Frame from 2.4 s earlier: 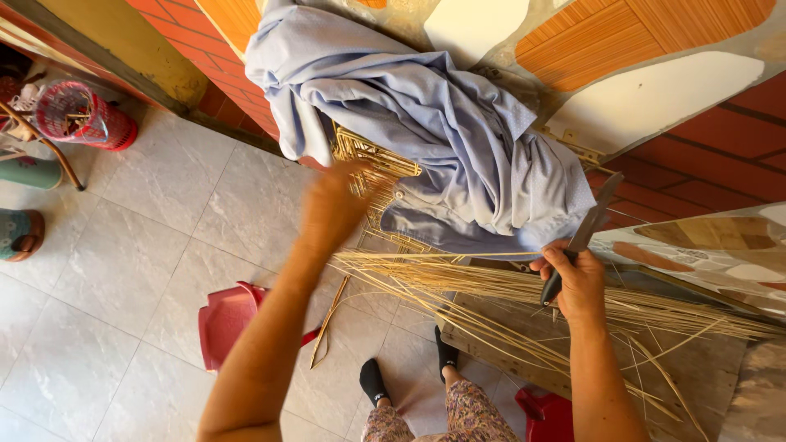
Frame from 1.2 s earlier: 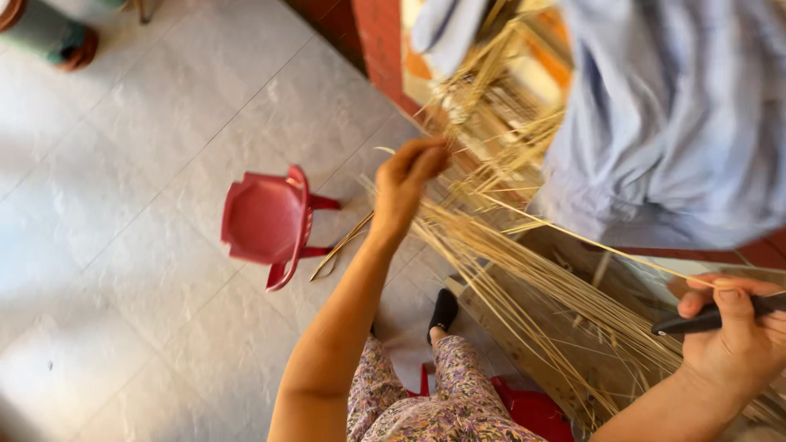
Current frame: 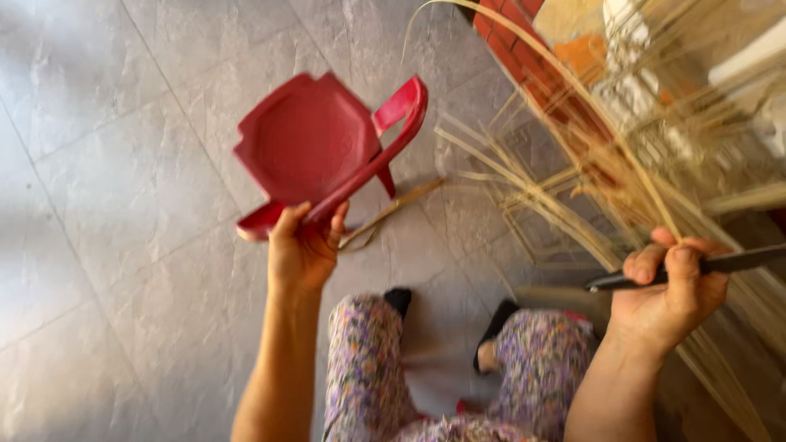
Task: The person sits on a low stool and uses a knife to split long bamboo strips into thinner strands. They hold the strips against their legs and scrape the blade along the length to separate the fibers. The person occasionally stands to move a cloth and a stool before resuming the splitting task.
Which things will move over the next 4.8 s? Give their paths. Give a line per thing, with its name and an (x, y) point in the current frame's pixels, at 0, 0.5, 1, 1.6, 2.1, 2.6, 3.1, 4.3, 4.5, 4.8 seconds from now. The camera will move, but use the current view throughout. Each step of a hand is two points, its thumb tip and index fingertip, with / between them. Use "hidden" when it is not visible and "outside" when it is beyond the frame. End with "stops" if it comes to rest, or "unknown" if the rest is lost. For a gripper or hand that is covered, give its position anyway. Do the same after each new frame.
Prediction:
black-handled knife: (700, 266) (676, 370) (483, 303) (449, 317) (549, 307) (682, 351) (663, 339) (690, 311) (691, 306) (684, 317)
red plastic chair: (325, 160) (303, 228) (320, 219) (312, 202) (316, 192) (309, 194) stops
thin bamboo strip: (589, 104) (618, 267) (403, 222) (368, 215) stops
long bamboo strip: hidden hidden hidden hidden hidden (607, 277) (606, 259) (344, 218) (270, 253) (468, 286)
left hand: (302, 210)/(317, 208) (204, 251)/(178, 243) (234, 259)/(203, 219) (226, 261)/(154, 250) (213, 266)/(166, 246) (519, 288)/(521, 273) (545, 268)/(551, 241) (323, 290)/(332, 296) (355, 301)/(360, 300) (449, 323)/(456, 315)
right hand: (676, 255)/(684, 257) (635, 348)/(653, 344) (464, 301)/(463, 296) (439, 329)/(439, 317) (528, 311)/(523, 294) (681, 345)/(674, 316) (667, 331)/(663, 311) (691, 300)/(698, 294) (692, 299)/(697, 289) (674, 302)/(673, 287)

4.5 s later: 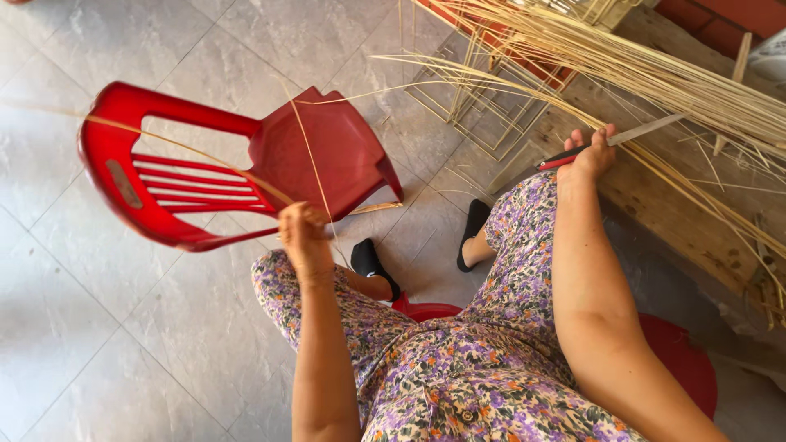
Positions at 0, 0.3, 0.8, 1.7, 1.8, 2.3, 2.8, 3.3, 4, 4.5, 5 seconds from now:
black-handled knife: (608, 142) (592, 144) (546, 151) (479, 205) (476, 226) (424, 249) (462, 214) (429, 290) (422, 298) stops
red plastic chair: (252, 166) (252, 166) (252, 166) (239, 158) (231, 168) (184, 232) stops
long bamboo strip: (184, 147) (378, 157) (530, 143) (463, 152) (436, 160) (323, 207) (333, 240) (389, 278) (388, 283) (385, 282) (381, 264)
left hand: (297, 210)/(302, 208) (389, 210)/(393, 202) (433, 240)/(436, 229) (223, 196)/(173, 201) (209, 198)/(140, 220) (252, 189)/(240, 141) (345, 235)/(341, 218) (399, 263)/(383, 229) (399, 265)/(383, 239) (394, 260)/(387, 245) (386, 254)/(381, 248)
right hand: (604, 135)/(609, 127) (578, 134)/(575, 123) (515, 162)/(519, 152) (457, 218)/(460, 215) (449, 227)/(452, 225) (422, 267)/(423, 259) (452, 225)/(449, 191) (429, 299)/(404, 220) (422, 304)/(398, 238) (418, 302)/(400, 241) (416, 289)/(396, 239)

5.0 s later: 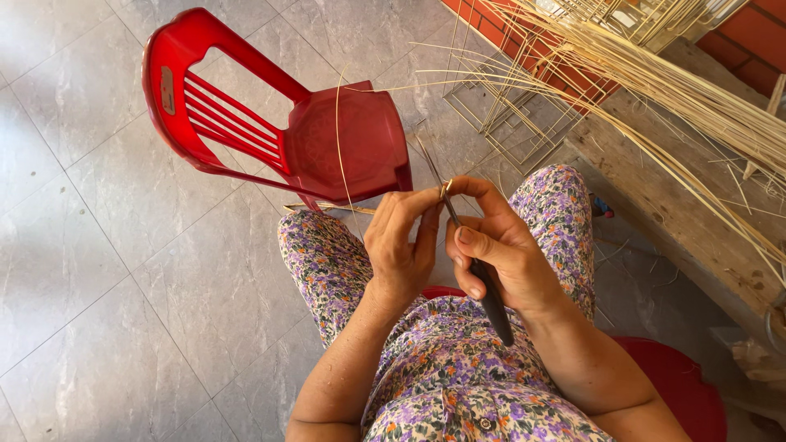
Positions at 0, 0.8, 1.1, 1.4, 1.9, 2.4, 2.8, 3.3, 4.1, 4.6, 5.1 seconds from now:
black-handled knife: (464, 239) (447, 240) (451, 257) (449, 247) (452, 229) (457, 237) (457, 223) (453, 241) (457, 236) stops
long bamboo strip: (445, 192) (429, 190) (404, 180) (405, 170) (423, 164) (409, 159) (428, 164) (400, 161) (417, 165) (419, 173) (417, 176)
left hand: (436, 203)/(438, 189) (432, 196)/(425, 178) (392, 148)/(393, 145) (386, 149)/(359, 81) (422, 172)/(421, 162) (385, 123)/(376, 100) (431, 175)/(430, 161) (389, 130)/(385, 114) (415, 139)/(409, 136) (423, 168)/(424, 161) (415, 139)/(417, 136)
right hand: (466, 231)/(449, 189) (440, 230)/(430, 196) (424, 226)/(413, 201) (427, 220)/(418, 196) (438, 206)/(426, 181) (436, 209)/(426, 187) (442, 204)/(432, 181) (433, 219)/(422, 199) (434, 216)/(425, 194) stops

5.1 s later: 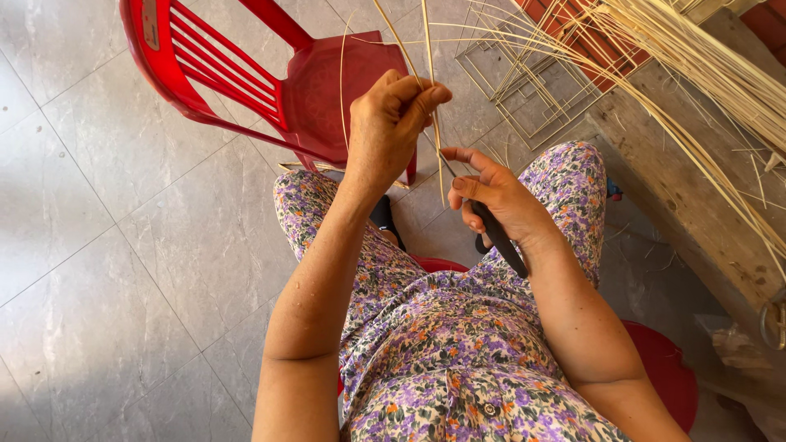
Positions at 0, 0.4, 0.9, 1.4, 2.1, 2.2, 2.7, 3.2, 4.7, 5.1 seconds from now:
long bamboo strip: (437, 135) (440, 129) (442, 137) (454, 143) (455, 139) (454, 140) (456, 143) (452, 146) (462, 144) (464, 146)
left hand: (441, 92)/(442, 88) (446, 123)/(447, 120) (450, 116)/(447, 111) (445, 145)/(430, 108) (453, 158)/(450, 153) (453, 158)/(449, 152) (455, 161)/(451, 156) (460, 127)/(438, 109) (457, 161)/(452, 161) (461, 163)/(455, 163)
right hand: (451, 181)/(441, 153) (460, 178)/(447, 149) (455, 181)/(444, 153) (474, 171)/(459, 147) (471, 172)/(459, 148) (469, 173)/(458, 148) (472, 173)/(459, 150) (470, 176)/(457, 153) (480, 177)/(466, 155) (481, 174)/(468, 157)

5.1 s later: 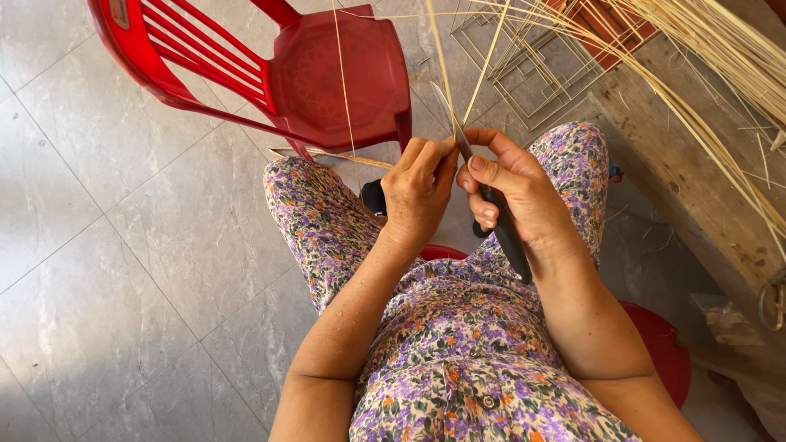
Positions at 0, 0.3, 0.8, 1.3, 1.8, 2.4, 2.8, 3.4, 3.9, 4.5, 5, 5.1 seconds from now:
black-handled knife: (479, 180) (481, 181) (479, 190) (472, 203) (469, 223) (480, 211) (495, 199) (486, 177) (529, 137) (505, 167) (553, 148) (582, 136)
long bamboo strip: (458, 130) (460, 130) (455, 135) (446, 135) (413, 101) (353, 74) (286, 19) (330, 49) (393, 89) (452, 122) (502, 141) (525, 130)
split bamboo strand: hidden hidden hidden hidden hidden hidden (306, 34) (356, 114) (457, 137) (469, 155) (487, 162) (504, 151)
left hand: (455, 148)/(449, 148) (456, 152)/(451, 146) (445, 101)/(411, 85) (464, 70)/(455, 89) outside outside outside (219, 132)/(227, 121) (290, 144)/(299, 133) (385, 155)/(394, 148) (462, 194)/(476, 196) (447, 188)/(449, 173)
right hand: (476, 159)/(462, 141) (481, 153)/(464, 140) (469, 168)/(456, 148) (455, 180)/(447, 164) (450, 199)/(445, 188) (468, 190)/(469, 183) (485, 168)/(479, 165) (483, 153)/(454, 140) (513, 119)/(498, 108) (486, 151)/(476, 143) (540, 126)/(531, 121) (569, 116)/(560, 110)

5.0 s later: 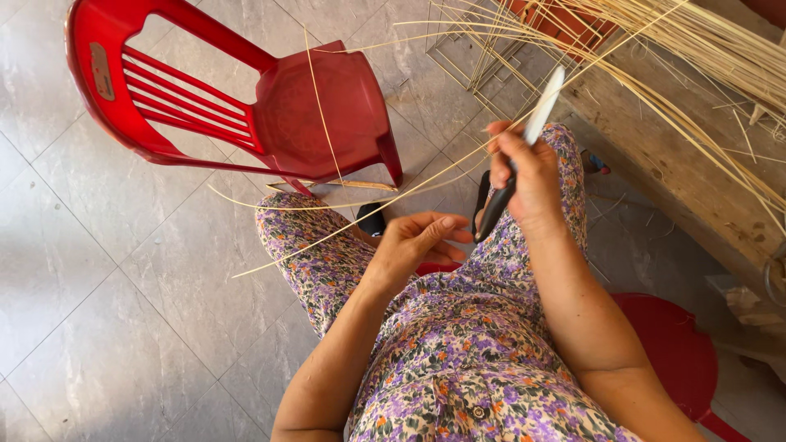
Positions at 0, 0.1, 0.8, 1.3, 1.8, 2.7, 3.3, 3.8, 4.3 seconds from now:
black-handled knife: (522, 153) (547, 139) (652, 73) (378, 202) (422, 86) (341, 156) (391, 167) (452, 84) (542, 45)
long bamboo strip: (473, 153) (492, 140) (363, 107) (324, 90) (202, 144) (262, 164) (295, 152) (406, 111) (432, 95)
split bamboo strand: (461, 176) (474, 163) (373, 118) (338, 82) (389, 134) (332, 141) (342, 140) stops
left hand: (439, 209)/(455, 209) (423, 205)/(424, 191) (342, 180)/(359, 186) (334, 100)/(350, 93) (201, 147)/(208, 131) (268, 180)/(271, 171) (304, 191)/(306, 177) (329, 223)/(334, 216) (200, 292)/(199, 287)
right hand: (506, 135)/(497, 131) (531, 122)/(523, 117) (675, 5)/(648, 24) (353, 197)/(347, 199) (395, 44)/(386, 50) (337, 161)/(342, 154) (369, 158)/(363, 157) (430, 67)/(424, 68) (525, 17)/(521, 12)

